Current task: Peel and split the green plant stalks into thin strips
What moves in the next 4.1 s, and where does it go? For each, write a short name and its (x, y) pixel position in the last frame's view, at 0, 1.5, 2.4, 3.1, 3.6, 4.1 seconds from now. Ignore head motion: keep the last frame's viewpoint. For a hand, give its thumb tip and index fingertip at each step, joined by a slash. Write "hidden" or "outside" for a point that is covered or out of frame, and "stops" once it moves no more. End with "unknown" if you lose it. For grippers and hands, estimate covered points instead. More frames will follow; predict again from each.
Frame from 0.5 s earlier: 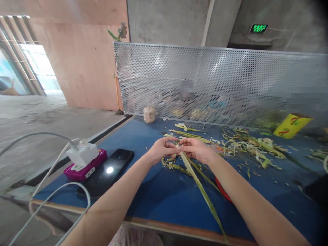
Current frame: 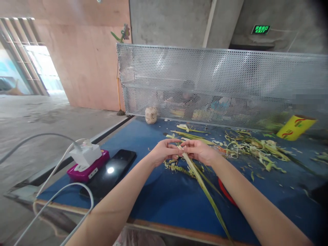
long green plant stalk split into strips: (200, 181) (198, 186) (197, 184) (194, 179) (192, 168) (186, 148)
left hand: (184, 152)/(181, 142) (186, 158)/(184, 147) (186, 156)/(182, 144) (183, 149)/(179, 140) (178, 141)/(174, 135) (166, 131)/(162, 126)
right hand: (181, 150)/(181, 146) (181, 154)/(182, 149) (180, 151)/(181, 149) (180, 154)/(179, 148) (180, 152)/(179, 151) (190, 135)/(184, 144)

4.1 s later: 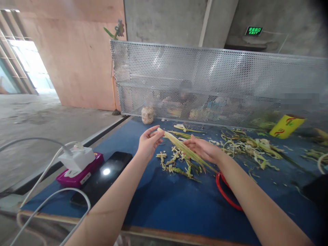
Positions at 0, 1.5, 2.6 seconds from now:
long green plant stalk split into strips: (184, 149) (188, 183) (190, 177)
left hand: (163, 132)/(160, 127) (179, 164)/(183, 154) (179, 155)/(178, 147)
right hand: (188, 136)/(182, 145) (156, 150)/(152, 148) (160, 135)/(154, 137)

